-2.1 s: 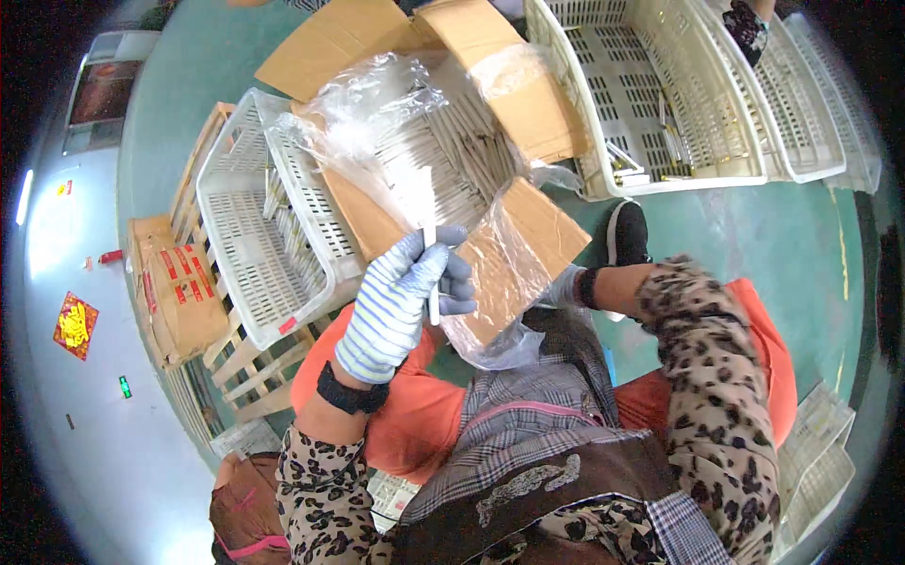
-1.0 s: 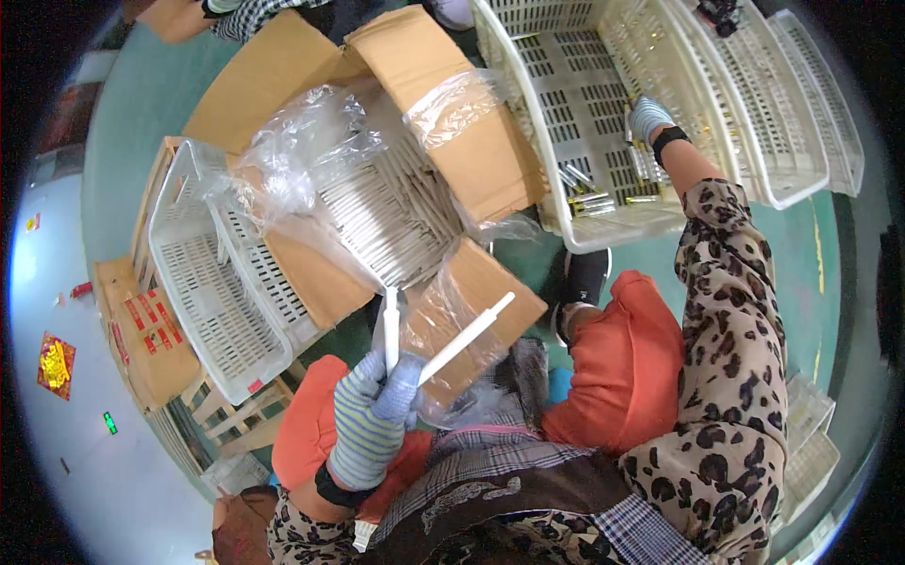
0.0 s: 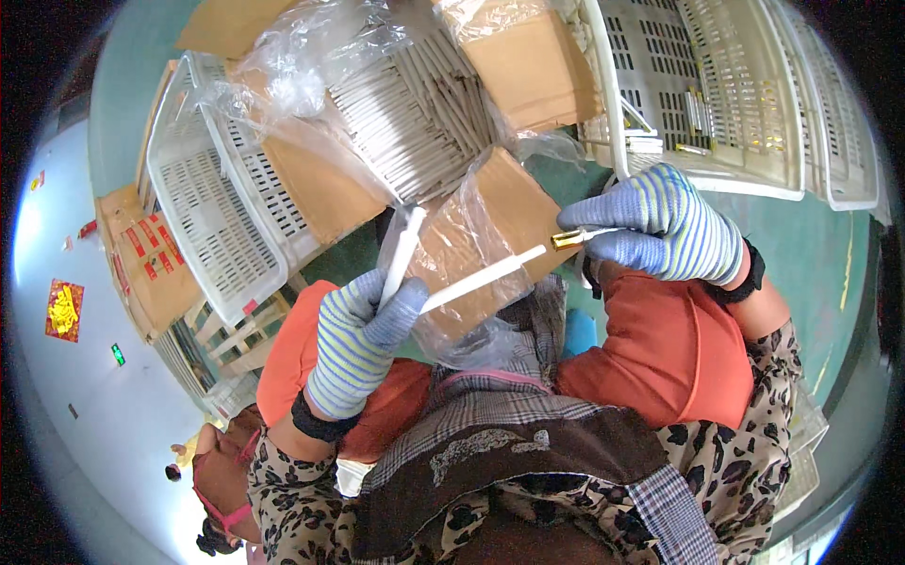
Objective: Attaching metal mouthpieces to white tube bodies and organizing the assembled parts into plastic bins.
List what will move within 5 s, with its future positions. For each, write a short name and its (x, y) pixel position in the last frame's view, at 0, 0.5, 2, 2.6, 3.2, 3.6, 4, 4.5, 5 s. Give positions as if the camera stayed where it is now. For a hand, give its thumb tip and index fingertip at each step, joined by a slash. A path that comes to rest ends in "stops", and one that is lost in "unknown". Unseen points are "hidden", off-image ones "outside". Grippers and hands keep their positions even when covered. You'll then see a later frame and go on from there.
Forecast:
white tube body: (402, 258) (421, 267) (458, 294) (467, 341) (497, 302) (501, 308) (500, 320) (499, 309) (502, 232)
white tube body: (479, 280) (493, 298) (496, 315) (502, 347) (508, 317) (512, 322) (512, 329) (511, 320) (531, 247)
silver and gold metal mouthpiece: (585, 236) (592, 252) (610, 268) (614, 309) (594, 278) (566, 302) (556, 311) (585, 263) (615, 207)
silver and gold metal mouthpiece: hidden hidden hidden hidden (697, 104) (573, 278) (561, 293) (549, 294) (576, 165)
left hand: (416, 290)/(418, 294) (432, 295)/(428, 304) (428, 311)/(432, 322) (446, 355)/(435, 345) (447, 347)/(456, 326) (465, 339)/(461, 329) (471, 346)/(469, 333) (482, 328)/(460, 325) (496, 281)/(489, 261)
right hand: (597, 250)/(578, 220) (606, 269)/(588, 244) (653, 104)/(649, 95) (716, 156)/(711, 150) (686, 101)/(681, 101) (578, 302)/(560, 271) (570, 313)/(556, 287) (551, 308)/(547, 283) (627, 101)/(572, 100)

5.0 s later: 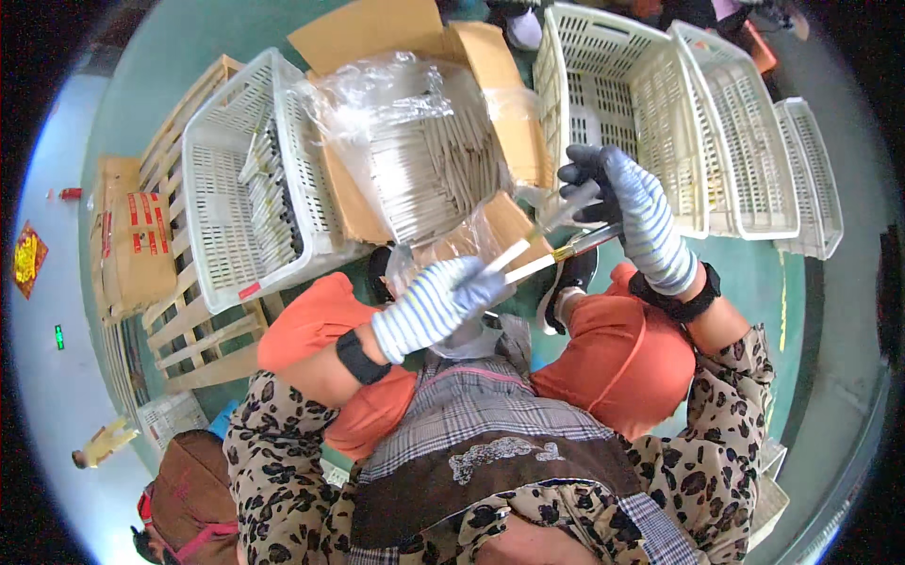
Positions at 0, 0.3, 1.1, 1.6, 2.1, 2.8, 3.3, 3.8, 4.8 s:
white tube body: (506, 257) (503, 261) (240, 201) hidden hidden hidden hidden hidden hidden
white tube body: (526, 270) (508, 268) (246, 205) hidden hidden hidden hidden hidden hidden
silver and gold metal mouthpiece: (588, 242) (554, 249) (269, 188) hidden hidden hidden hidden hidden hidden
silver and gold metal mouthpiece: (564, 212) (548, 240) (265, 182) hidden hidden hidden hidden hidden hidden
left hand: (500, 290)/(490, 283) (494, 281)/(486, 269) (256, 207)/(256, 196) (286, 240)/(280, 225) (294, 235)/(286, 225) (274, 170)/(271, 167) (278, 167)/(279, 157) (247, 126)/(242, 121) (268, 121)/(266, 117)
right hand: (604, 162)/(571, 164) (543, 229)/(547, 198) (472, 278)/(471, 256) (491, 268)/(487, 252) (498, 269)/(492, 254) (484, 225)/(473, 222) (493, 221)/(486, 218) (498, 197)/(494, 202) (516, 184)/(513, 192)

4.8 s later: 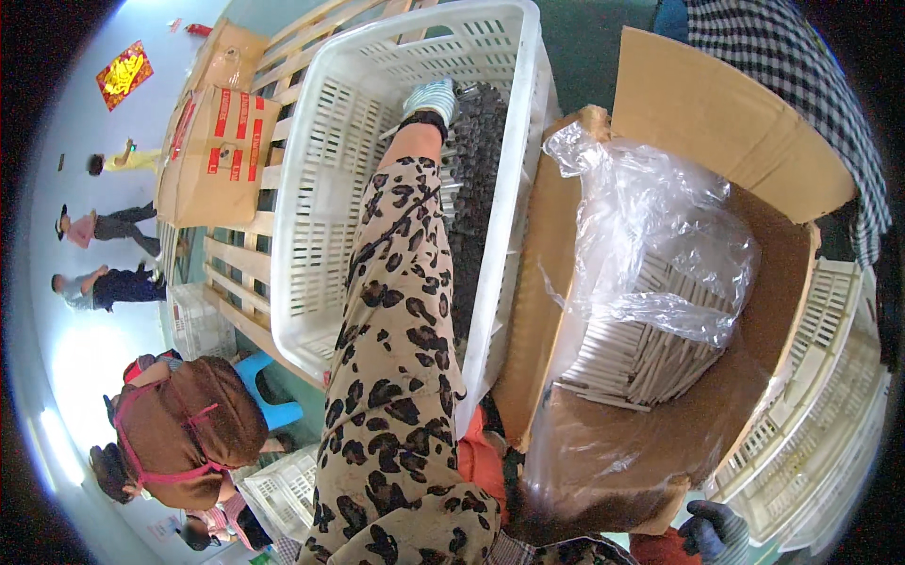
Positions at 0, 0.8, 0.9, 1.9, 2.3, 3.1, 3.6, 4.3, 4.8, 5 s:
left hand: (437, 89)/(435, 80) (423, 76)/(427, 63) (411, 81)/(407, 75) (416, 130)/(412, 121) (449, 91)/(430, 75) (602, 156)/(588, 141) outside unknown
right hand: (700, 521)/(692, 508) (702, 517)/(693, 504) (702, 517)/(692, 505) (703, 527)/(694, 513) (705, 529)/(697, 514) outside (692, 525)/(700, 510) (736, 524)/(738, 506) (676, 559)/(682, 542) outside

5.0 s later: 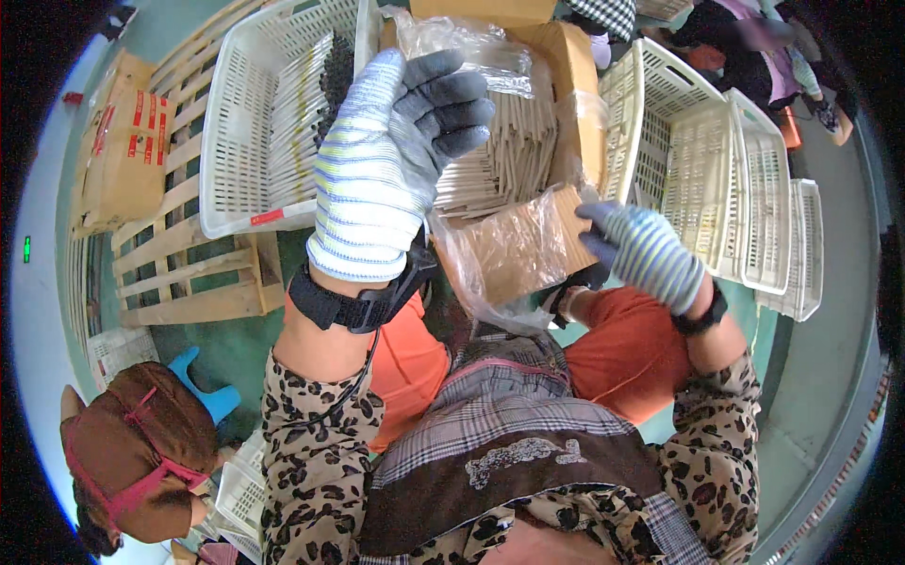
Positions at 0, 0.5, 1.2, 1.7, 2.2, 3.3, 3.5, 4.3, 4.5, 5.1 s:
bunch of white tube bodies: hidden hidden hidden hidden hidden (594, 178) (593, 187) (574, 182) (580, 160) (633, 197)
left hand: (379, 60)/(450, 63) (490, 141)/(488, 152) (513, 187)/(505, 177) (510, 181)/(500, 171) (505, 177)/(500, 165) (606, 207)/(599, 201) (606, 220)/(606, 212) (567, 164)/(586, 190) (576, 170)/(590, 180) (578, 167)/(615, 200)
right hand: (589, 239)/(591, 222) (595, 341)/(574, 308) (650, 316)/(619, 276) (646, 321)/(615, 280) (648, 333)/(625, 294) (639, 179)/(620, 166) (640, 166)/(621, 161) (577, 269)/(569, 253) (575, 275)/(562, 259) (671, 147)/(645, 153)

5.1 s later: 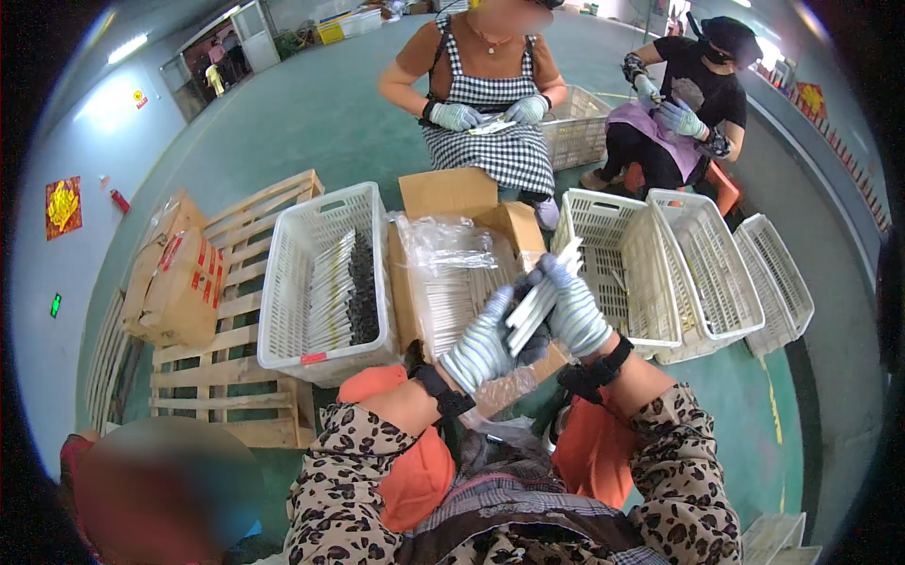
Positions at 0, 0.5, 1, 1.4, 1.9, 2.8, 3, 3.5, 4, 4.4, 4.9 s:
bunch of white tube bodies: (540, 299) (537, 286) (536, 285) (540, 278) (530, 268) (546, 314) (545, 348) (546, 354) (538, 395) (546, 412) (528, 358)
silver and gold metal mouthpiece: hidden hidden hidden hidden hidden (618, 273) (604, 287) (592, 283) (582, 346) (581, 366) (543, 313)
left hand: (502, 293)/(537, 309) (483, 277)/(525, 278) (529, 341)/(535, 323) (527, 310)/(528, 305) (527, 294)/(533, 308) (534, 307)/(529, 325) (520, 331)/(513, 349) (520, 347)/(515, 350) (511, 390)/(511, 383) (514, 405)/(521, 397) (516, 350)/(506, 363)
right hand: (547, 258)/(536, 270) (516, 273)/(514, 280) (513, 283)/(502, 300) (516, 278)/(502, 292) (543, 267)/(523, 272) (627, 273)/(627, 279) (599, 293)/(602, 291) (588, 288)/(588, 289) (585, 350)/(579, 346) (587, 370)/(586, 366) (588, 283)/(585, 277)

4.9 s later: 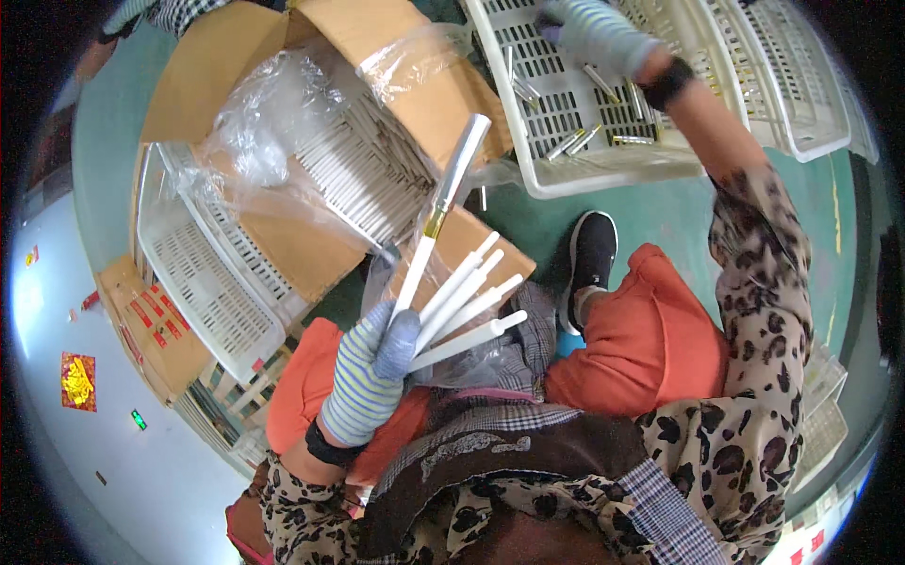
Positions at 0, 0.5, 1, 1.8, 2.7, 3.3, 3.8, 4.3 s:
bunch of white tube bodies: (450, 301) (457, 299) (487, 336) (446, 294) (467, 312) (493, 338) (409, 275) (419, 266)
silver and gold metal mouthpiece: (457, 169) (458, 169) (519, 216) (427, 154) (483, 185) (555, 215) (390, 138) (408, 135)
silver and gold metal mouthpiece: hidden (539, 59) (557, 276) (475, 174) (511, 208) (566, 233) (416, 145) (431, 144)
silver and gold metal mouthpiece: hidden hidden hidden hidden (553, 220) (556, 283) (439, 160) (450, 158)
left hand: (416, 321)/(417, 322) (418, 317)/(414, 324) (441, 348)/(430, 349) (410, 316)/(413, 313) (427, 328)/(420, 338) (456, 348)/(436, 349) (409, 300)/(411, 310) (413, 296)/(411, 299)
right hand: (544, 41)/(533, 29) (558, 58)/(545, 48) (572, 292)/(557, 266) (568, 67)/(572, 59) (565, 208)/(562, 191) (562, 285)/(550, 269) (552, 48)/(551, 43) (519, 91)/(529, 84)

